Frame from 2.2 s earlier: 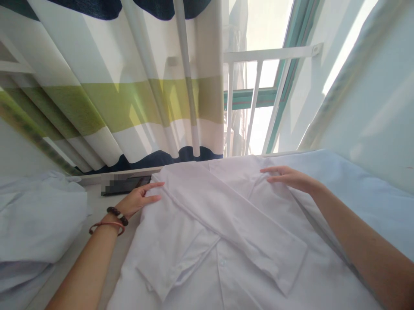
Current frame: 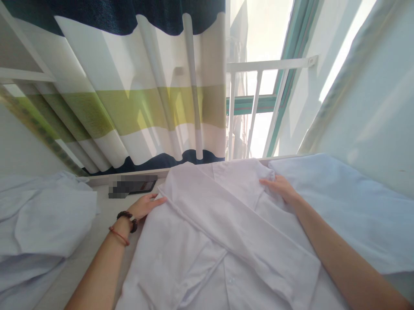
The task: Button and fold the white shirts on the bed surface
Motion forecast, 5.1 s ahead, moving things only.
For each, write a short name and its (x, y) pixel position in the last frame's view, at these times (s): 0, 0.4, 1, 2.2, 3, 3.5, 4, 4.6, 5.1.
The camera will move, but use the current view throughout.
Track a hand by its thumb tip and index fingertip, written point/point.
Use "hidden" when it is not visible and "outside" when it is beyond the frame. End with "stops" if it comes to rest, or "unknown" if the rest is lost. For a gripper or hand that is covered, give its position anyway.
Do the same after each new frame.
white button-up shirt: (225, 239) (226, 239) (225, 240) (225, 243) (226, 244) (226, 246) (227, 248) (227, 242) (228, 246)
left hand: (171, 198)/(166, 200) (170, 196)/(159, 191) (170, 196)/(167, 194) stops

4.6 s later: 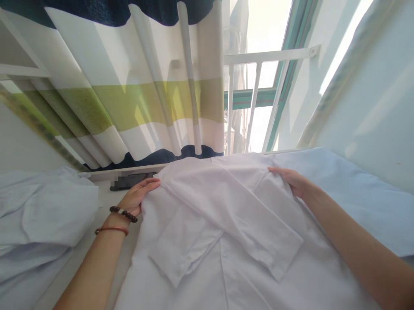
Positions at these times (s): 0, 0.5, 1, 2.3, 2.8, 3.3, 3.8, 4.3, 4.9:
white button-up shirt: (223, 232) (224, 236) (225, 237) (222, 235) (217, 228) (216, 227) (216, 226) (214, 175) (216, 179)
right hand: (265, 171)/(263, 176) (262, 182)/(261, 178) (294, 215)/(284, 209) (260, 179)/(259, 179) (279, 151)/(278, 152) (276, 164)/(274, 145) (275, 162)/(272, 162) (279, 125)/(278, 126) (277, 147)/(276, 151)

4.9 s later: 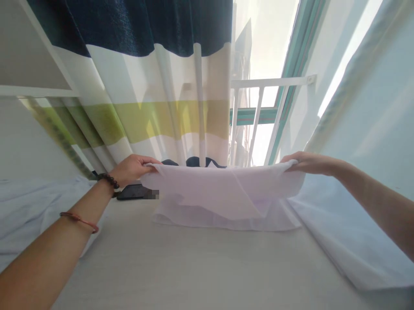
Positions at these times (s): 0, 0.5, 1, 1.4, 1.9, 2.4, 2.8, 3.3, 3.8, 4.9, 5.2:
white button-up shirt: (223, 195) (215, 147) (236, 257) (233, 254) (230, 247) (227, 235) (226, 236) (227, 241) (224, 239) (224, 244) (223, 246)
left hand: (161, 165)/(160, 164) (128, 134)/(133, 130) unknown
right hand: (281, 168)/(280, 171) (308, 131)/(298, 129) (333, 283)/(311, 259) (268, 222)/(267, 206) (265, 196)/(269, 189) (268, 177)/(267, 179) (263, 188)/(265, 185) (275, 202)/(275, 199) (251, 201)/(251, 192) (249, 208)/(253, 195) (241, 204)/(240, 193)

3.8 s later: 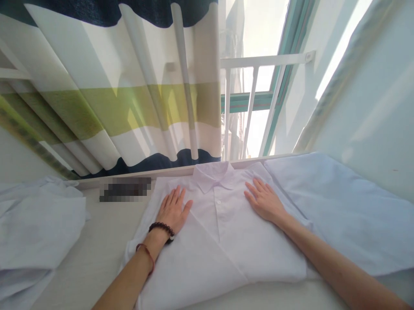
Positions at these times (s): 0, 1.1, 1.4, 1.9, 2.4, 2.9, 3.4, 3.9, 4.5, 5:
white button-up shirt: (219, 234) (219, 241) (218, 243) (218, 242) (217, 243) (217, 245) (217, 245) (218, 247) (220, 247) (217, 256)
left hand: (190, 202)/(184, 190) (216, 247)/(216, 218) (226, 263)/(225, 229) (242, 301)/(245, 258) unknown
right hand: (245, 193)/(246, 183) (244, 201)/(247, 187) (236, 198)/(235, 186) stops

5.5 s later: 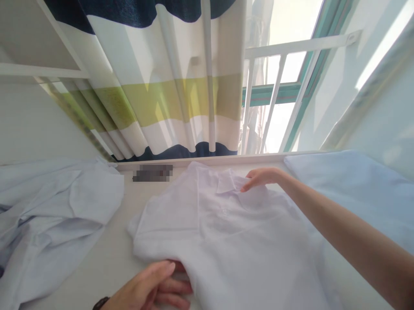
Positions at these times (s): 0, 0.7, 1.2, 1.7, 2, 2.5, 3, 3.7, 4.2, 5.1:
white button-up shirt: (233, 237) (246, 235) (230, 218) (215, 145) (232, 219) (229, 223) (227, 221) (221, 217) (222, 217) (227, 204)
right hand: (240, 191)/(245, 189) (269, 176)/(262, 179) (266, 156)/(263, 141) (286, 127)/(282, 120) (299, 196)/(299, 198) (254, 181)/(254, 172) (249, 194)/(249, 180) (245, 181)/(242, 170) (245, 186)/(232, 162) (273, 167)/(275, 174)

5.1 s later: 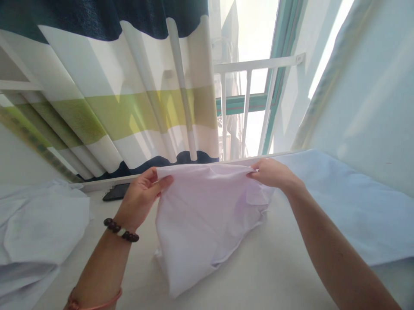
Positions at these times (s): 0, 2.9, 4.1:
white button-up shirt: (206, 217) (209, 254) (223, 243)
left hand: (173, 177)/(171, 175) (166, 263)/(173, 272) (155, 197)/(157, 196)
right hand: (250, 172)/(252, 179) (202, 199)/(193, 183) (257, 167)/(254, 175)

